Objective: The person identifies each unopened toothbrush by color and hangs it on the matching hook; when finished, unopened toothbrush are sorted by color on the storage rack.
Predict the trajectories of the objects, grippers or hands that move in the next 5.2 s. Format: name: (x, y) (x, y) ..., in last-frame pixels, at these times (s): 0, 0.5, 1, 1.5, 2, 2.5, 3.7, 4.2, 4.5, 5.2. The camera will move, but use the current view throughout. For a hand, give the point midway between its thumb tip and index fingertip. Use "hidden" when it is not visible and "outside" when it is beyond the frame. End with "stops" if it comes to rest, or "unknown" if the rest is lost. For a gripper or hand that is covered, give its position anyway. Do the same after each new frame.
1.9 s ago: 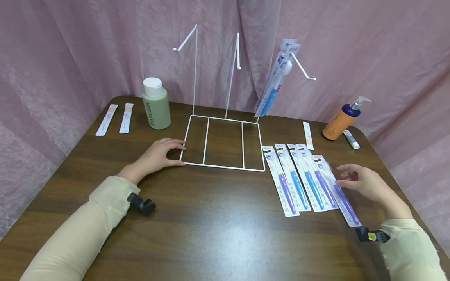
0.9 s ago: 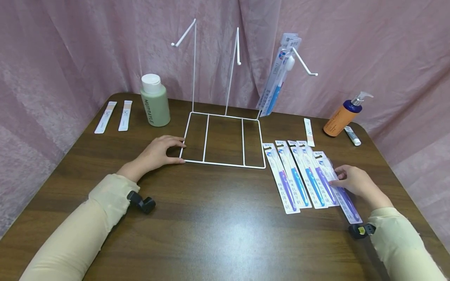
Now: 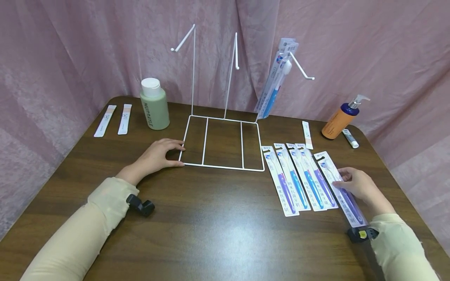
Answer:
packaged purple toothbrush: (340, 188) (352, 178) (356, 156) (346, 129) (325, 118) (314, 118) (296, 108) (287, 95) (284, 90) (280, 86)
right hand: (333, 177) (345, 165) (353, 145) (346, 122) (326, 113) (314, 113) (297, 105) (288, 93) (284, 89) (281, 87)

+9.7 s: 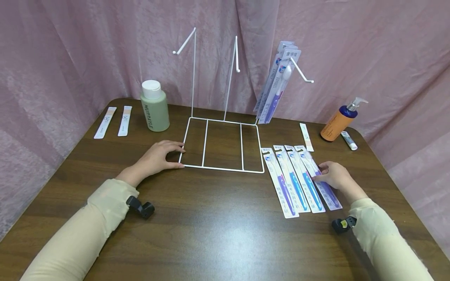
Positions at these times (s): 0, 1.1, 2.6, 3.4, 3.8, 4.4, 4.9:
packaged purple toothbrush: (319, 177) (329, 171) (325, 111) (260, 106) (248, 107) (238, 101) (235, 89)
right hand: (313, 172) (326, 166) (323, 117) (263, 113) (251, 112) (240, 106) (235, 94)

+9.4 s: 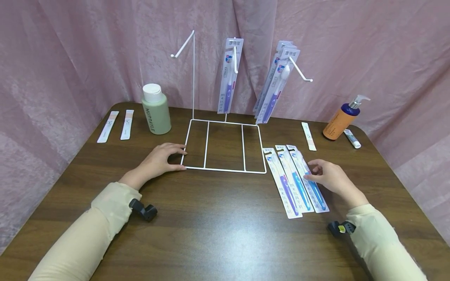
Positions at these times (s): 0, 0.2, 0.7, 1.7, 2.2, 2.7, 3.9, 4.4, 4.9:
packaged blue toothbrush: (308, 179) (307, 178) (308, 179) (323, 165) (337, 140) (345, 113) (263, 105) (250, 107) (245, 104)
right hand: (303, 171) (303, 171) (302, 172) (315, 157) (328, 135) (332, 113) (261, 106) (252, 110) (246, 106)

